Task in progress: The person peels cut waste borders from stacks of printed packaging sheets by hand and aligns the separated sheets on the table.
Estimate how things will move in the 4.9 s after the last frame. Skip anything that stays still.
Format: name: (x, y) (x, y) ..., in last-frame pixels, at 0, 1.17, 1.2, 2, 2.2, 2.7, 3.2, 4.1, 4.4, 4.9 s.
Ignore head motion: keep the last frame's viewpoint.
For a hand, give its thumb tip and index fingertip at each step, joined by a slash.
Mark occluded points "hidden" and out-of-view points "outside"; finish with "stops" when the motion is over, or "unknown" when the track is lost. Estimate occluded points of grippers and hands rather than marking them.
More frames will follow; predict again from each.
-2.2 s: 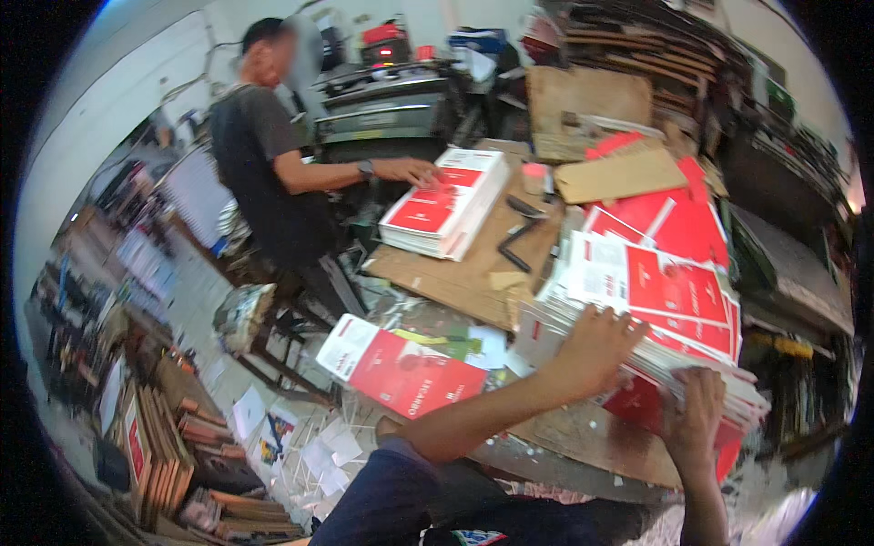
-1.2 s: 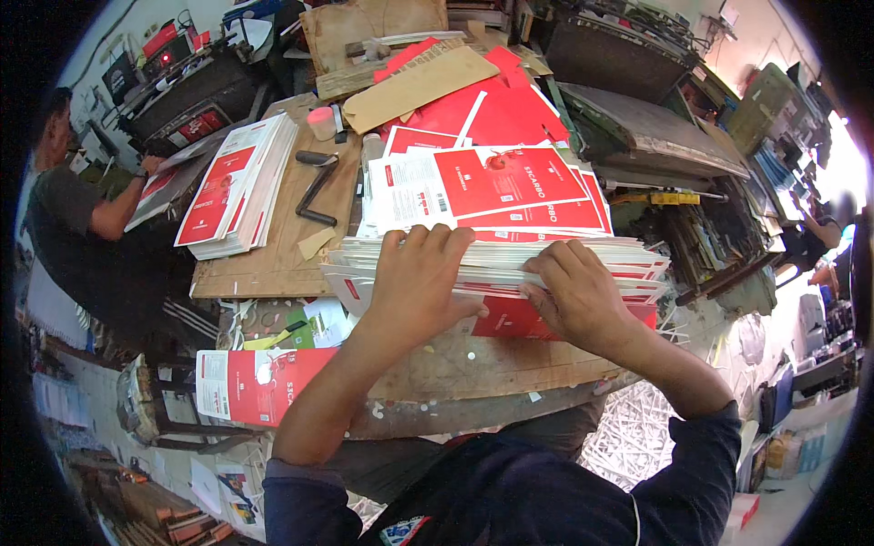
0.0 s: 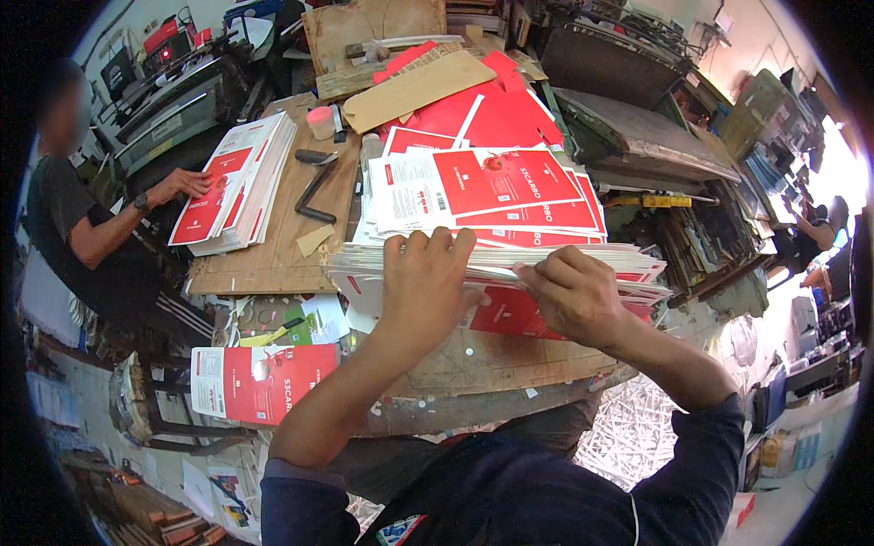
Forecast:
stack of red and white printed packaging sheets: (498, 281) (499, 280) (497, 281) (495, 284) (494, 286) (491, 292) (488, 286) (473, 289) (468, 286) (497, 277)
bunch of white paper waste strips: hidden hidden hidden (494, 262) (508, 267) (504, 281) (506, 293) (473, 361) (498, 379) (479, 360)
left hand: (481, 299)/(466, 242) (475, 308)/(469, 240) (475, 306)/(470, 239) (471, 302)/(467, 237) (471, 301)/(468, 240) (474, 310)/(464, 257) (453, 282)/(462, 244) (398, 390)/(383, 382) (431, 445)/(409, 400) (468, 306)/(469, 240)
right hand: (539, 290)/(525, 273) (534, 266)/(531, 253) (535, 259)/(529, 243) (530, 284)/(524, 257) (528, 287)/(529, 263) (523, 302)/(524, 286) (507, 323)/(510, 298) (494, 300)/(500, 246) (491, 303)/(496, 250) (546, 318)/(541, 234)

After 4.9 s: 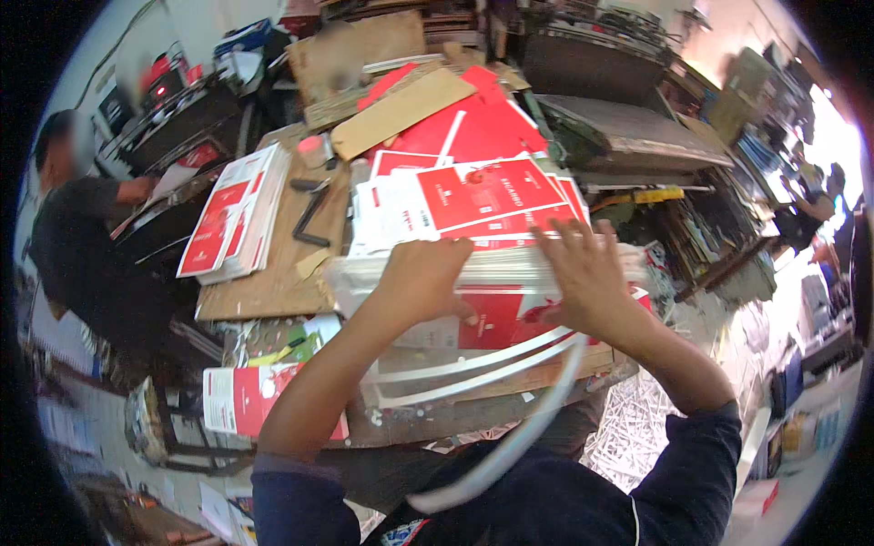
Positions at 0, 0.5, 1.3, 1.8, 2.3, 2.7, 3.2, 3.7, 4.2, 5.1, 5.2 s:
stack of red and white printed packaging sheets: (494, 289) (486, 302) (484, 302) (480, 319) (485, 313) (472, 315) (470, 322) (454, 317) (454, 305) (458, 324) (456, 325)
bunch of white paper waste strips: (485, 371) (561, 370) hidden hidden hidden hidden hidden hidden hidden hidden hidden
bunch of white paper waste strips: hidden hidden hidden hidden hidden hidden hidden (504, 317) (466, 386) (480, 382) (480, 382)
left hand: (469, 320)/(464, 257) (460, 331)/(442, 283) (455, 335)/(441, 280) (473, 355)/(455, 291) (474, 339)/(461, 306) (463, 339)/(460, 307) (471, 327)/(475, 295) (467, 319)/(470, 306) (397, 396)/(399, 375) (470, 341)/(450, 288) (484, 320)/(469, 268)
right hand: (548, 324)/(532, 242) (658, 339)/(661, 317) (689, 346)/(711, 310) (587, 332)/(609, 281) (530, 341)/(529, 311) (525, 330)/(527, 311) (550, 335)/(549, 315) (511, 316)/(492, 241) (511, 323)/(510, 262) (510, 326)/(506, 276) (509, 321)/(497, 275)

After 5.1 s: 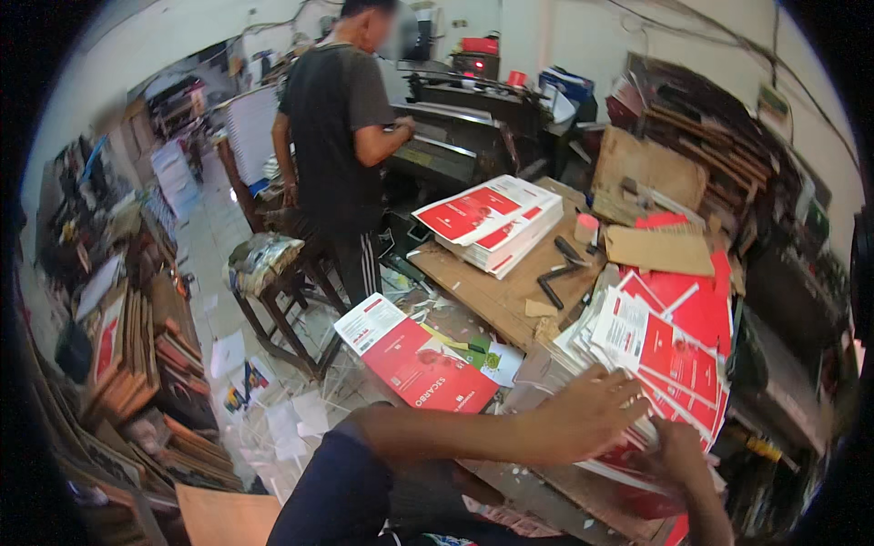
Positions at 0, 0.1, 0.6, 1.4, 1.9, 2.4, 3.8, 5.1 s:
stack of red and white printed packaging sheets: (608, 434) (601, 435) (627, 426) (669, 425) (619, 440) (611, 434) (612, 424) (627, 425)
bunch of white paper waste strips: (615, 478) (615, 478) (585, 500) hidden hidden hidden hidden hidden
left hand: (617, 448)/(638, 406) (626, 443)/(648, 403) (613, 451)/(630, 410) (618, 421)/(643, 376) (590, 451)/(625, 405) (564, 408)/(568, 348) (596, 434)/(624, 389) (600, 438)/(634, 385)
right hand: (627, 462)/(650, 428) (628, 459)/(646, 424) (666, 528)/(721, 502) unknown

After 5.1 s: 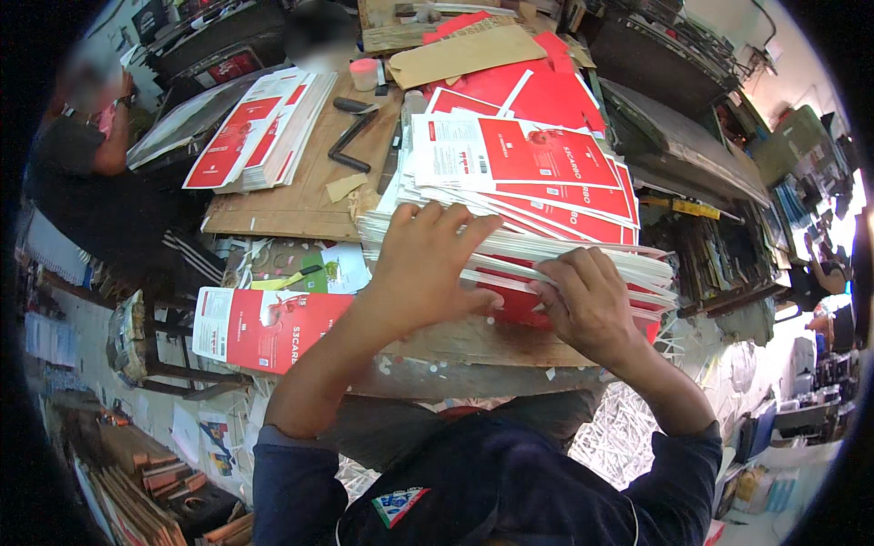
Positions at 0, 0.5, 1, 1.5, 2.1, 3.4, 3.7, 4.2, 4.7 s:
stack of red and white printed packaging sheets: (516, 273) (516, 269) (516, 273) (502, 280) (499, 277) (513, 184) (507, 121) (537, 279) (518, 284)
bunch of white paper waste strips: hidden (507, 267) (515, 292) (508, 321) (508, 347) (520, 336) (675, 300) hidden hidden
left hand: (493, 302)/(497, 221) (491, 299)/(492, 220) (474, 276)/(485, 256) (441, 318)/(439, 304) (444, 405)/(413, 356) (466, 239)/(424, 173) (435, 197)/(394, 129) (510, 308)/(496, 255) (499, 318)/(506, 255)
right hand: (544, 283)/(548, 271) (540, 276)/(541, 268) (546, 298)/(552, 249) (522, 302)/(529, 256) (519, 301)/(526, 254) (636, 322)/(675, 274) (642, 319)/(677, 275) (669, 334)/(701, 297) (615, 306)/(629, 278)

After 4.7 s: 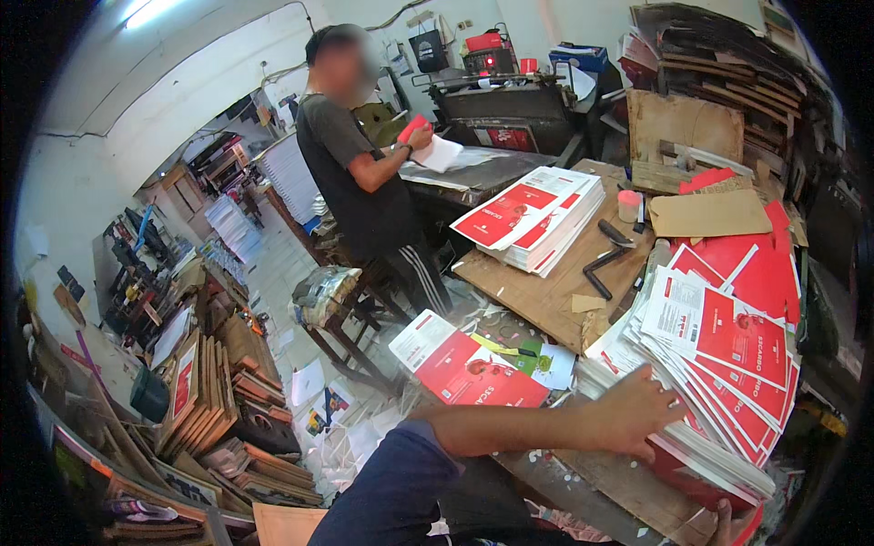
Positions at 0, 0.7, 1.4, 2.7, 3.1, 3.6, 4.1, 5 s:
stack of red and white printed packaging sheets: (669, 444) (667, 433) (661, 438) (666, 441) (658, 428) (675, 430) (677, 431) (672, 440)
left hand: (640, 462)/(674, 415) (595, 414)/(593, 377) (574, 395)/(576, 350) (598, 417)/(602, 360) (616, 414)/(604, 326) (650, 440)/(675, 376) (649, 439)/(662, 376) (634, 422)/(638, 410)

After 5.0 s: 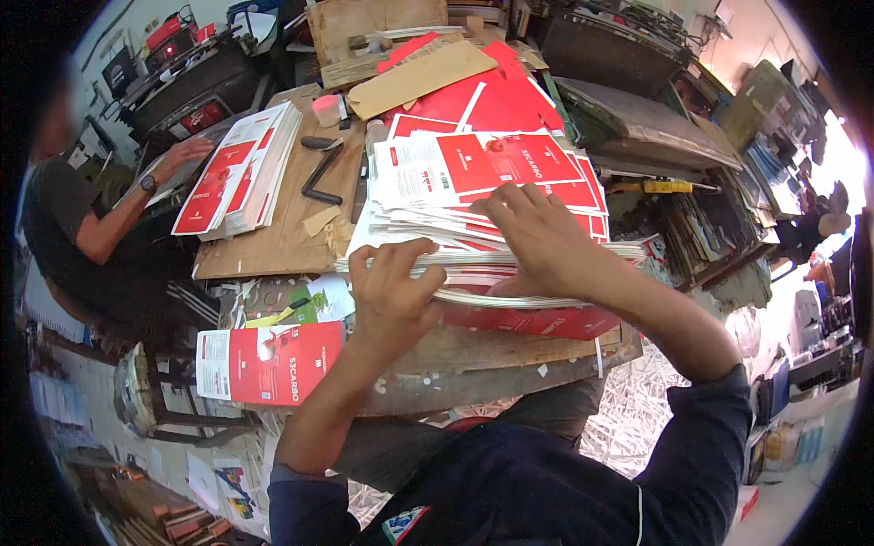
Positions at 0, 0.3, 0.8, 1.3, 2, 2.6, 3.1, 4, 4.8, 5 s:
stack of red and white printed packaging sheets: (492, 287) (484, 276) (475, 274) (507, 282) (493, 276) (332, 131) (476, 204) (527, 271) (482, 291) (483, 293)
bunch of white paper waste strips: (498, 300) (497, 339) (481, 314) (481, 314) (558, 382) (663, 497) hidden hidden hidden hidden
L-shaped white paper border strip: hidden (518, 370) (529, 387) (529, 387) (529, 387) (529, 387) (529, 387) hidden hidden hidden
left hand: (438, 296)/(431, 283) (421, 328)/(400, 343) (466, 339)/(435, 284) (457, 311)/(447, 269) (405, 294)/(390, 251) (290, 182)/(275, 151) (360, 264)/(332, 200) (458, 306)/(446, 255) (376, 308)/(345, 256) (383, 308)/(358, 264)
right hand: (496, 278)/(493, 223) (491, 292)/(494, 253) (488, 287)/(488, 253) (583, 297)/(625, 209) (596, 331)/(617, 310) (697, 500)/(704, 499) (615, 373)/(642, 333) (710, 464)/(721, 459) (591, 308)/(607, 272) (602, 310)/(618, 277)

